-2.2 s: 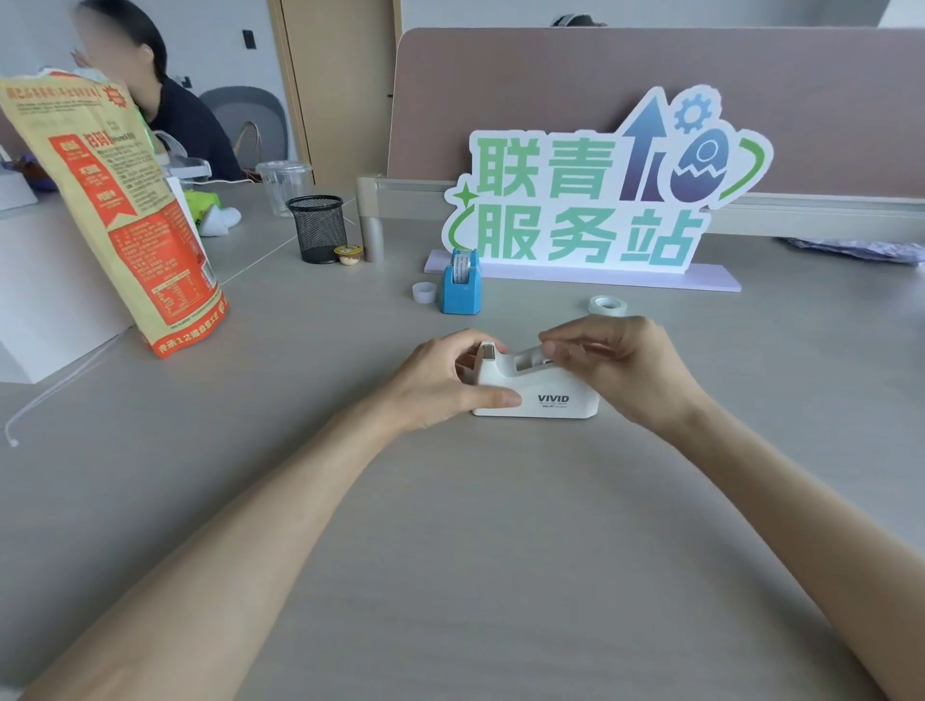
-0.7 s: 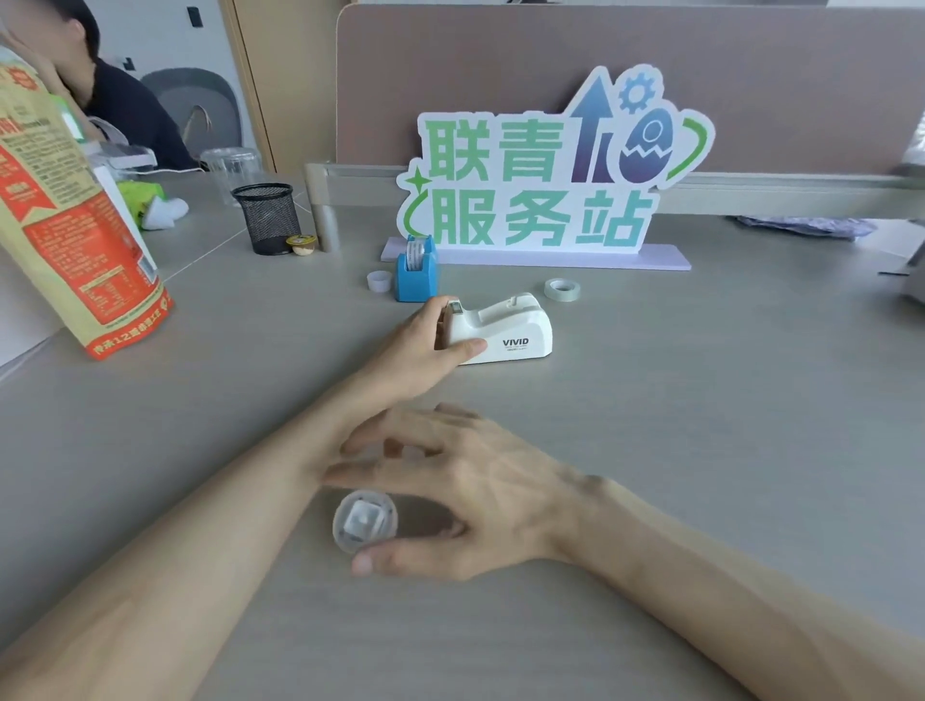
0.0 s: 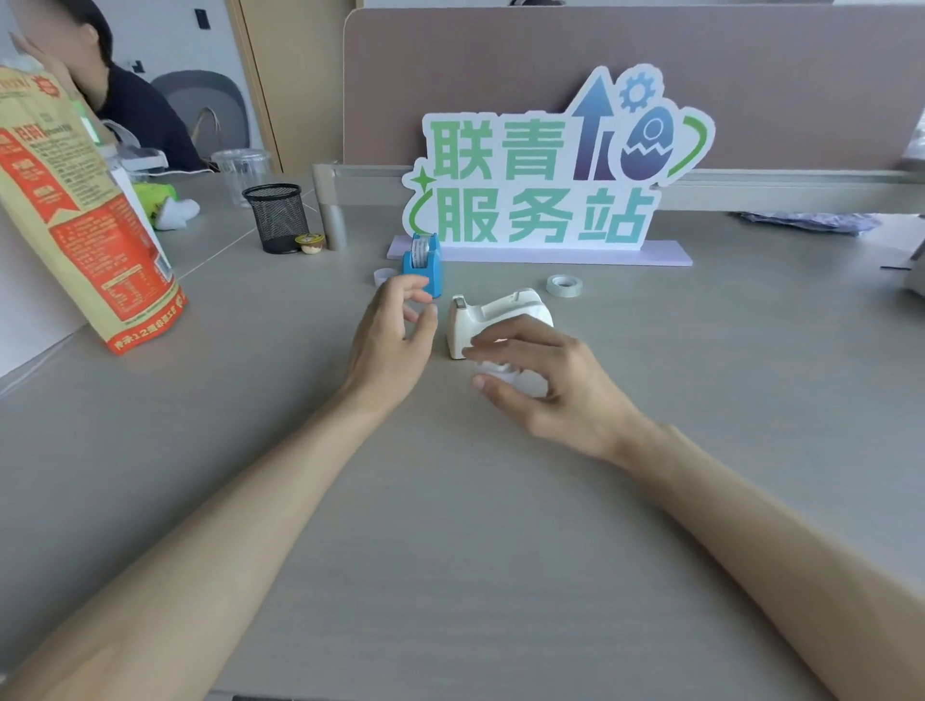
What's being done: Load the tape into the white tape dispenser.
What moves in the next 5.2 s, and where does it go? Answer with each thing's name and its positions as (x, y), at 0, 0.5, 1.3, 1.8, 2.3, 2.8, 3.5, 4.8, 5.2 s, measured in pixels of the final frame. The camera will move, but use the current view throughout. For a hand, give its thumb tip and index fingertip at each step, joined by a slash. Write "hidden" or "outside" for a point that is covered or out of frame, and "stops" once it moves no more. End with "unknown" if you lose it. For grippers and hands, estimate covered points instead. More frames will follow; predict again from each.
empty white tape core ring: (500, 371) (506, 349) (501, 347) (493, 337) (501, 366) (487, 373) hidden hidden hidden
small white square spindle: hidden hidden (502, 360) (521, 362) (530, 365) (530, 365) (531, 369) (526, 328) (524, 332)
clear tape roll: (564, 285) (564, 285) (564, 285) (564, 285) (564, 285) (576, 304) (570, 327) (533, 324) (532, 327)
left hand: (430, 307)/(426, 283) (488, 355)/(488, 343) (484, 355)/(481, 353) (478, 338)/(467, 343) (488, 355)/(469, 373) (469, 357)/(443, 375) (515, 373)/(536, 361) (523, 338)/(515, 333) (520, 339)/(518, 328)
right hand: (480, 378)/(466, 354) (489, 356)/(511, 350) (502, 358)/(498, 355) (523, 367)/(511, 330) (584, 317)/(567, 295) (574, 313)/(584, 304) (581, 312)/(572, 334) (539, 337)/(527, 331) (534, 359)/(525, 330)

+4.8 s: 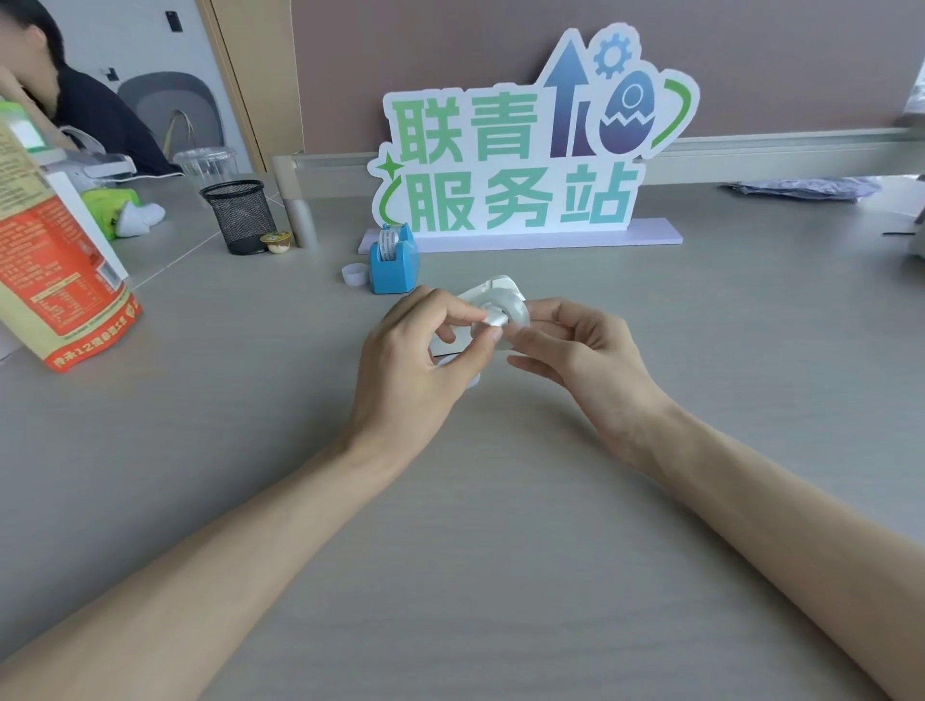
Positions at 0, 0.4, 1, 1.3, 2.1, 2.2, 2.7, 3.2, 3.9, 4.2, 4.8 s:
small white square spindle: (494, 318) (492, 323) (492, 324) (491, 325) (491, 320) (492, 319) (505, 322) (502, 328) (502, 328) (503, 328) (493, 341)
clear tape roll: (503, 314) (502, 317) (499, 317) (498, 320) (502, 317) (502, 316) (502, 316) (501, 321) (502, 324) (503, 324) (489, 346)
left hand: (491, 329)/(482, 325) (488, 331)/(485, 319) (486, 331)/(493, 311) (488, 335)/(495, 317) (495, 335)/(487, 313) (499, 327)/(484, 293) (497, 318)/(505, 304) (504, 328)/(493, 322) (494, 327)/(484, 324) (501, 325)/(489, 322) (470, 296)/(492, 314)
right hand: (510, 328)/(498, 321) (506, 352)/(494, 321) (502, 349)/(490, 319) (505, 347)/(491, 321) (505, 347)/(487, 323) (505, 346)/(491, 318) (519, 329)/(502, 315) (510, 328)/(503, 311) (505, 326)/(503, 315) (508, 322)/(502, 316) (497, 337)/(482, 341)

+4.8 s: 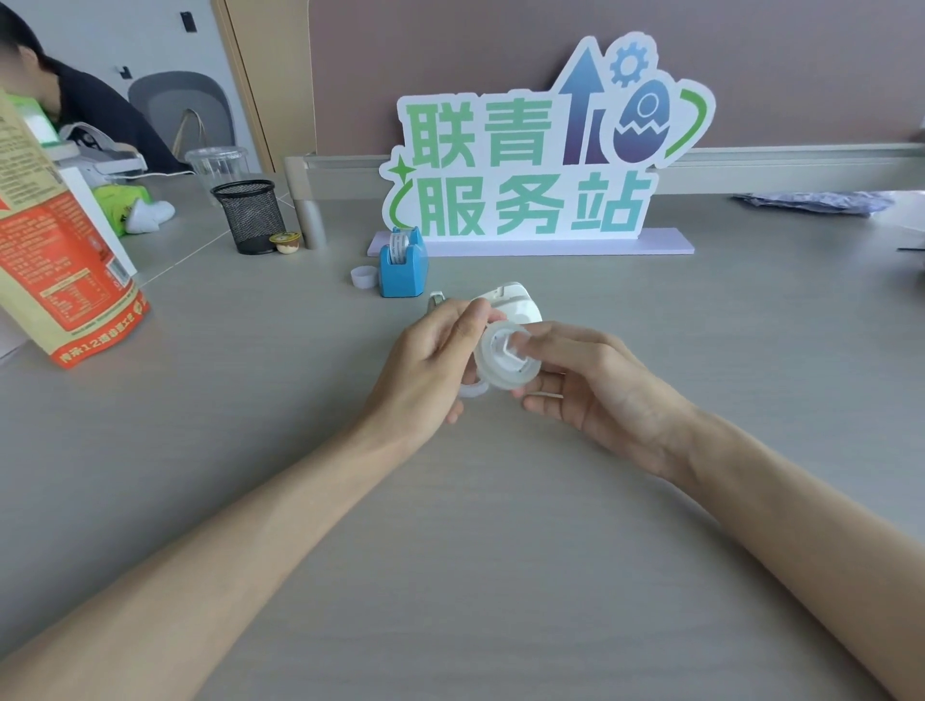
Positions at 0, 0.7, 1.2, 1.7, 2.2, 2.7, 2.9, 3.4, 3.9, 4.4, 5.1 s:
white tape dispenser: (494, 312) (494, 312) (494, 312) (494, 312) (494, 312) (494, 312) (494, 312) (494, 312) (494, 312) (472, 324) (471, 321)
small white square spindle: (507, 350) (526, 316) (512, 297) (510, 288) (510, 290) (502, 297) (502, 297) (502, 297) (502, 297) (493, 303) (493, 302)
clear tape roll: (507, 356) (523, 323) (512, 303) (511, 283) (511, 285) (506, 291) (506, 291) (499, 294) stops
left hand: (484, 303)/(506, 322) (483, 319)/(487, 322) (483, 309)/(481, 314) (476, 282)/(476, 288) (481, 288)/(478, 289) (474, 290)/(472, 291) (473, 293)/(471, 295) (470, 294)/(467, 294) (461, 282)/(462, 278) (413, 278)/(420, 282) (404, 282)/(397, 275)
right hand: (510, 345)/(494, 349) (555, 313)/(534, 305) (534, 316)/(535, 294) (531, 279)/(529, 272) (532, 287)/(527, 267) (536, 288)/(520, 273) (533, 294)/(515, 282) (530, 297)/(512, 282) (515, 300)/(521, 273) (493, 328)/(515, 287) (493, 328)/(515, 286)

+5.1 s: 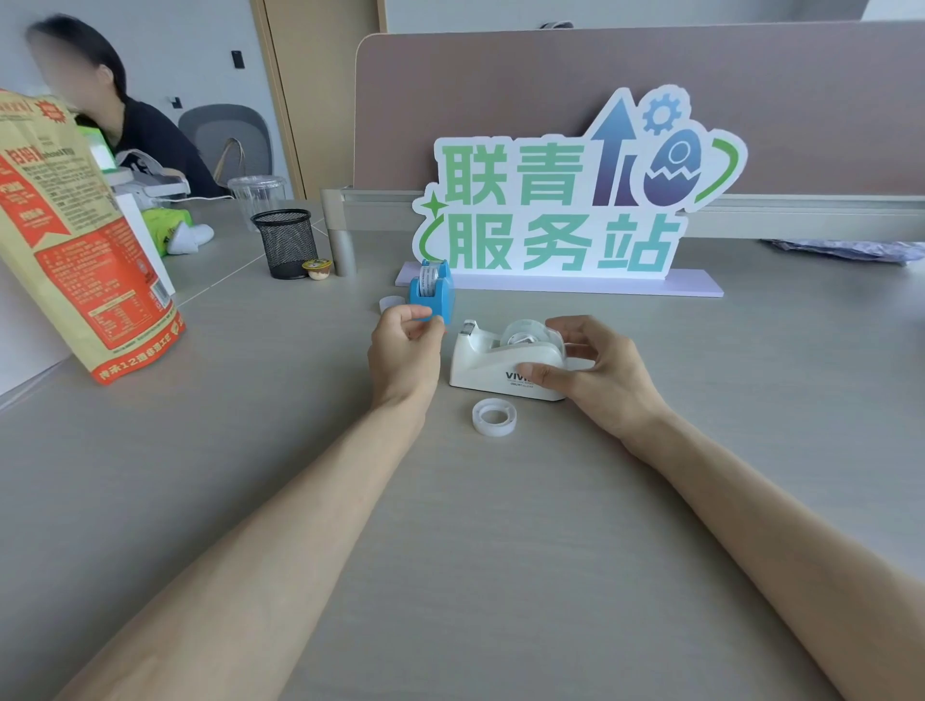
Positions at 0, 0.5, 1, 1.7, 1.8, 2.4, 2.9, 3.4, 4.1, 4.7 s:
white tape dispenser: (507, 366) (507, 366) (507, 365) (527, 358) (527, 364) (513, 349) (503, 307) stops
empty white tape core ring: (494, 418) (494, 418) (494, 418) (494, 418) (494, 418) (494, 418) (494, 418) (494, 418) (487, 417) (557, 324)
clear tape roll: (525, 335) (525, 336) (524, 335) (541, 333) (530, 333) (513, 325) (503, 287) stops
left hand: (433, 316)/(427, 308) (442, 331)/(442, 323) (449, 342)/(449, 337) (471, 354)/(483, 356) (485, 347)/(489, 362) (504, 357)/(499, 349) (495, 312)/(480, 329) (481, 309)/(471, 337) (475, 361)/(477, 357) (473, 353)/(477, 351)
right hand: (521, 366)/(544, 325) (521, 366)/(544, 326) (521, 367)/(544, 326) (522, 356)/(550, 322) (526, 352)/(540, 333) (512, 370)/(522, 319) (514, 327)/(530, 338) (522, 330)/(529, 354) (493, 428)/(489, 402) (555, 323)/(571, 309)

